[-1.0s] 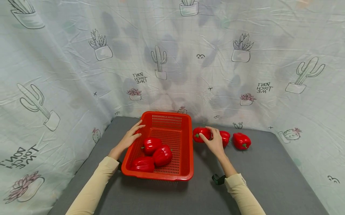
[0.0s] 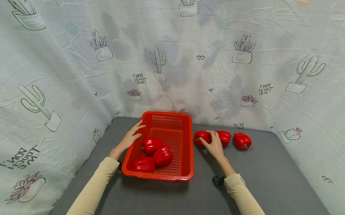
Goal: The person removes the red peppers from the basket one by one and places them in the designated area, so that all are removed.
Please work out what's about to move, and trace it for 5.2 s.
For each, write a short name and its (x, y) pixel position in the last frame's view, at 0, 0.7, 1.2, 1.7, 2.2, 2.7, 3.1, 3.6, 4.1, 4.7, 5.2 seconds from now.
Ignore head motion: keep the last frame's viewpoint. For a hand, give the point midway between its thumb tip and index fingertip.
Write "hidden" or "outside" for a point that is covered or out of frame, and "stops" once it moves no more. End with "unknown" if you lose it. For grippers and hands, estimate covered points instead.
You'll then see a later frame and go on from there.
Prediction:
right hand: (202, 136) (203, 135) (204, 132) (200, 128) (193, 124) (183, 127) (173, 132) (165, 141) (160, 147) (160, 152) (160, 154)

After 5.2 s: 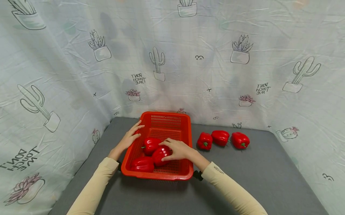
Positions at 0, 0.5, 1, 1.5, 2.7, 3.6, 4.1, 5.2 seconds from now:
red bell pepper: (162, 155) (161, 156) (161, 155) (163, 153) (169, 145) (182, 136) (190, 134) (210, 139)
right hand: (159, 154) (159, 155) (159, 154) (161, 152) (168, 143) (182, 135) (192, 133) (213, 137)

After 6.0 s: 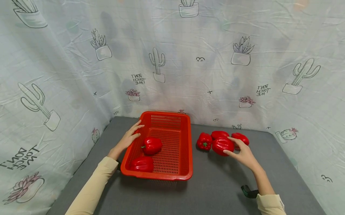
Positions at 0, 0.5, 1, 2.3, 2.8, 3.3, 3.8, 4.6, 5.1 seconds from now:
red bell pepper: (223, 146) (231, 152) (236, 155) (244, 158) stops
right hand: (226, 146) (234, 151) (239, 154) (248, 156) (247, 157) (247, 156) (246, 151) (234, 137) (221, 132)

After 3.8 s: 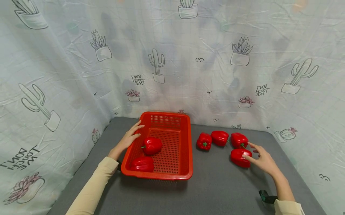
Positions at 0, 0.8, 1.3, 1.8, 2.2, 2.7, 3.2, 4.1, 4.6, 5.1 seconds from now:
right hand: (246, 151) (233, 137) (221, 132) (210, 131) (200, 131) (190, 130) (179, 132) (167, 134) (162, 131) (155, 132)

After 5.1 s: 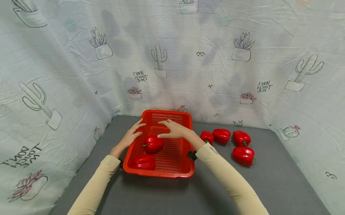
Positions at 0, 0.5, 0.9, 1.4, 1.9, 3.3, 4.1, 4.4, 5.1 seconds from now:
red bell pepper: (154, 144) (154, 144) (154, 144) (154, 144) (154, 144) (154, 139) (159, 134) (162, 133) (170, 130)
right hand: (156, 130) (152, 133) (150, 134) (149, 138) (149, 140) (150, 137) (156, 133) (159, 131) (169, 129)

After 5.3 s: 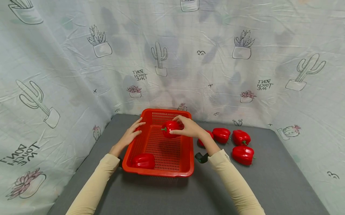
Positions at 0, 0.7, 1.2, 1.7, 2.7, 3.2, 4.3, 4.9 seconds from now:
red bell pepper: (171, 129) (180, 126) (186, 126) (194, 127) (207, 137) (213, 139) (220, 145) (220, 147)
right hand: (170, 127) (180, 124) (186, 125) (193, 126) (209, 136) (213, 139) (221, 144) (220, 147)

